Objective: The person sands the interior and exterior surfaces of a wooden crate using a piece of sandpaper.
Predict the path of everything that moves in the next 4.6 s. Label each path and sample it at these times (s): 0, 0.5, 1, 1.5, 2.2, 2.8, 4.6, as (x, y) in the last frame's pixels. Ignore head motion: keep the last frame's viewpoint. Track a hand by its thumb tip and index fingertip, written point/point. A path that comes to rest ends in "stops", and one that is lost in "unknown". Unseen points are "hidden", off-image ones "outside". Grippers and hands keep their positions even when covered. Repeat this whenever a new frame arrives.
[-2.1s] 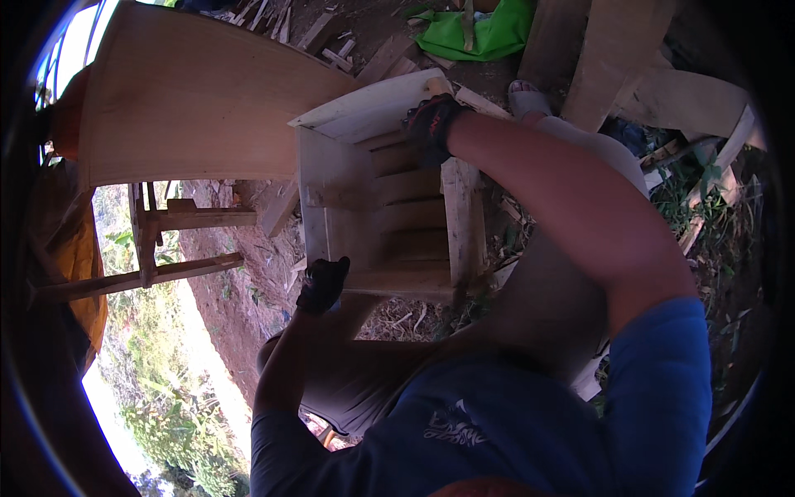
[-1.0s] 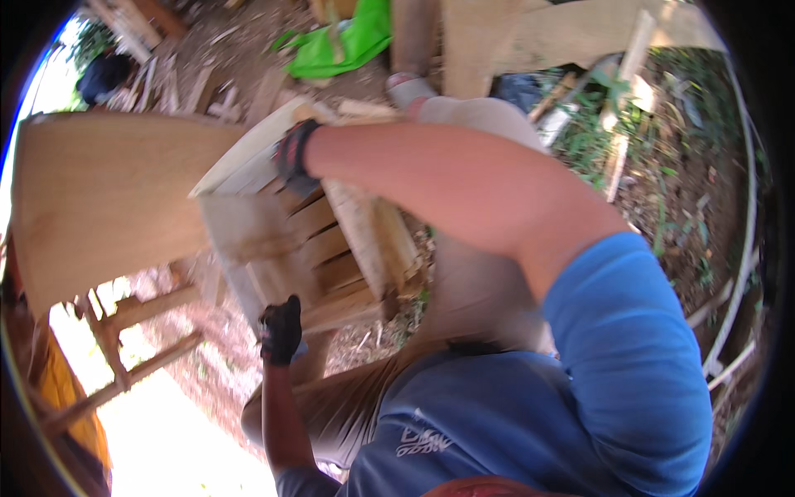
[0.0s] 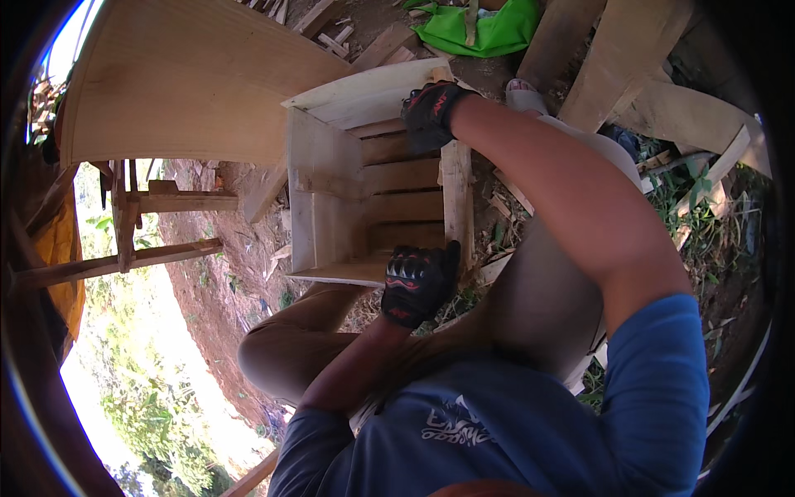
wooden slatted crate: (383, 180) (379, 187) (375, 190) (369, 191) (378, 180) (373, 186) (371, 182)
left hand: (444, 264)/(450, 247) (346, 252)/(344, 245) (351, 261)/(354, 246) (471, 271)/(479, 246) (327, 250)/(327, 247) (410, 258)/(413, 249) (476, 266)/(481, 248)

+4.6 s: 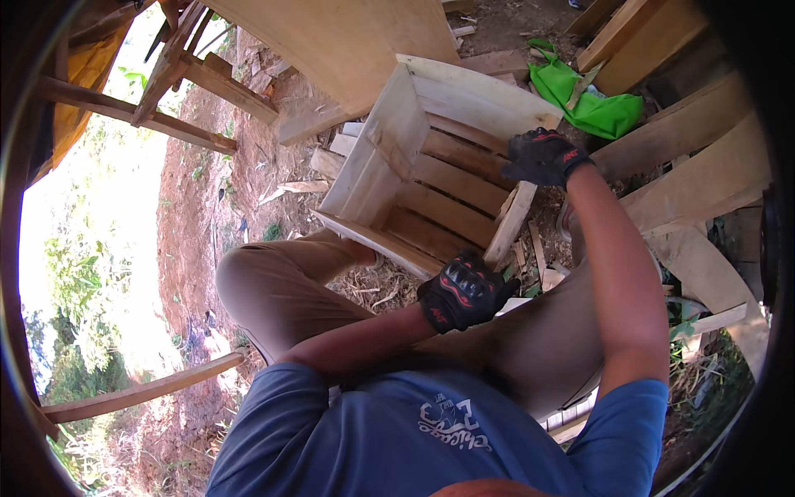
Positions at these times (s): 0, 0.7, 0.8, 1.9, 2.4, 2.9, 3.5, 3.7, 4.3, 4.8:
left hand: (498, 292)/(510, 280) (353, 213)/(358, 206) (353, 211)/(359, 201) (467, 262)/(468, 255) (355, 211)/(361, 205) (434, 256)/(447, 240) (450, 262)/(459, 247) (393, 234)/(403, 224) (367, 228)/(381, 210) (480, 279)/(484, 275)

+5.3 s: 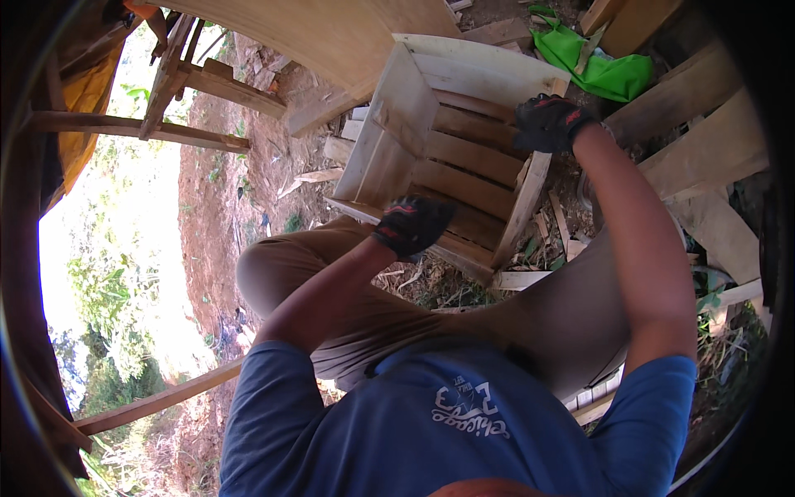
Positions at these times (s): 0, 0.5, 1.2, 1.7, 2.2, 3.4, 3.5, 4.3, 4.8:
piece of blue-grey sandpaper: hidden hidden hidden hidden hidden (345, 226) (344, 222) (355, 227) (361, 230)
left hand: (444, 222)/(443, 214) (384, 202)/(394, 187) (482, 234)/(483, 228) (377, 198)/(385, 186) (418, 216)/(427, 198) (376, 203)/(386, 195) (371, 200)/(385, 189) (499, 232)/(488, 236) (388, 195)/(390, 184)
right hand: (519, 140)/(532, 125) (518, 142)/(529, 125) (523, 145)/(530, 127) (524, 146)/(526, 124) (549, 125)/(563, 111) (544, 128)/(552, 106) stops

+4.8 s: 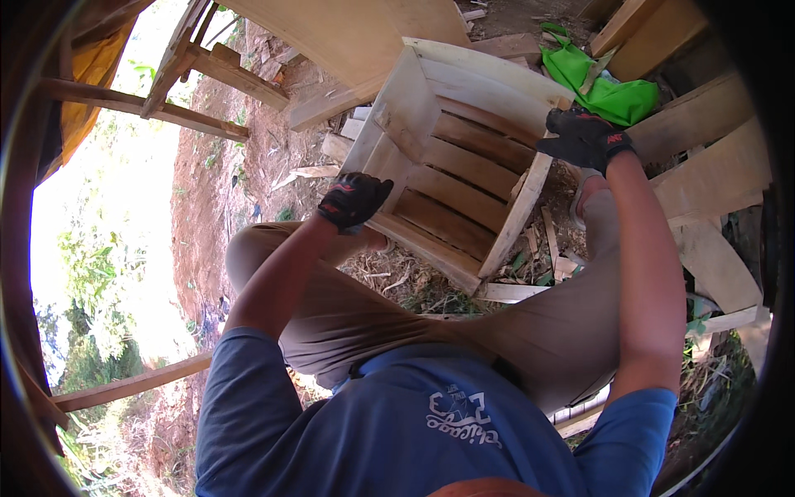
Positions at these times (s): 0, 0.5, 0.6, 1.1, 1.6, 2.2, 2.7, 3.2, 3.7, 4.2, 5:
wooden slatted crate: (453, 162) (449, 162) (448, 163) (446, 157) (460, 157) (447, 147) (441, 156) (448, 150) (441, 149) (449, 158) (449, 163)
piece of blue-grey sandpaper: (353, 230) (375, 245) (395, 260) hidden hidden hidden hidden hidden hidden hidden hidden
left hand: (383, 197)/(385, 187) (413, 211)/(413, 200) (435, 221)/(434, 209) (485, 246)/(481, 243) (377, 197)/(392, 180) (494, 253)/(498, 242) (434, 198)/(419, 205) (401, 195)/(388, 197) (500, 250)/(496, 244) (392, 183)/(383, 194) (432, 189)/(423, 201)

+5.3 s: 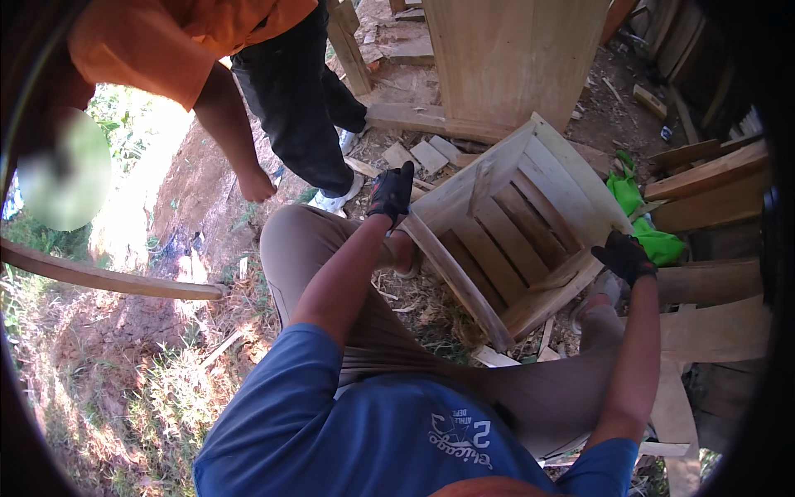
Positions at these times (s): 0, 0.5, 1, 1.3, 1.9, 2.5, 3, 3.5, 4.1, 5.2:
piece of blue-grey sandpaper: hidden hidden (409, 215) (396, 214) hidden hidden hidden hidden hidden (386, 199)
left hand: (413, 165)/(408, 183) (403, 178)/(407, 190) (421, 162)/(422, 164) (405, 170)/(405, 184) (427, 165)/(421, 174) (421, 172)/(418, 191) (421, 188)/(416, 189) (425, 168)/(417, 182) (419, 185)/(418, 186) (399, 192)/(401, 181)

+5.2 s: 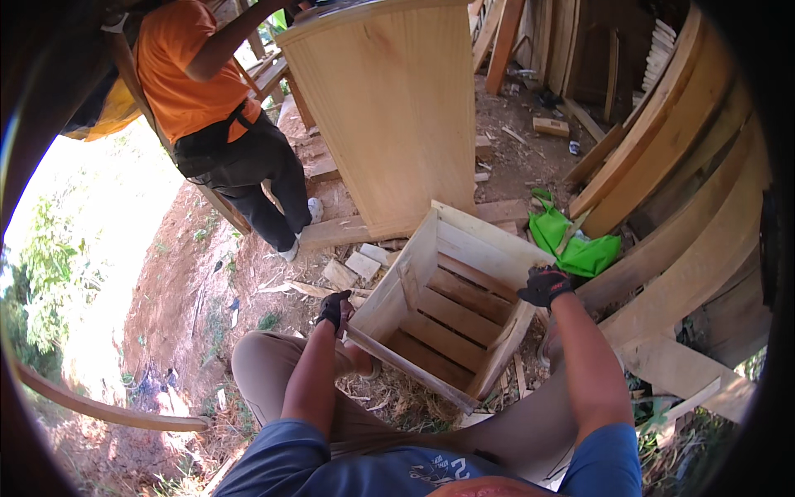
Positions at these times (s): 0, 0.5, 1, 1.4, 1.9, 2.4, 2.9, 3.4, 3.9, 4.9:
wooden slatted crate: (450, 304) (460, 305) (484, 294) (484, 298) (479, 299) (477, 294) (486, 297) (481, 296) (478, 295) (485, 281)
piece of blue-grey sandpaper: (345, 312) (353, 312) (382, 291) (393, 302) (381, 300) (380, 300) (388, 301) (382, 304) (382, 301) (434, 296)
left hand: (355, 303)/(355, 292) (355, 296)/(358, 299) (380, 278)/(385, 280) (386, 275)/(383, 289) (382, 287)/(380, 290) (384, 287)/(383, 290) (390, 284)/(389, 289) (382, 288)/(379, 294) (387, 286)/(383, 292) (435, 272)/(429, 276)
right hand: (526, 294)/(540, 276) (541, 292)/(552, 273) (557, 279)/(571, 260) (553, 280)/(571, 254) (551, 278)/(568, 253) (539, 287)/(559, 264) (535, 305)/(558, 284) (546, 286)/(564, 264) (543, 286)/(561, 263) (447, 313)/(447, 274)

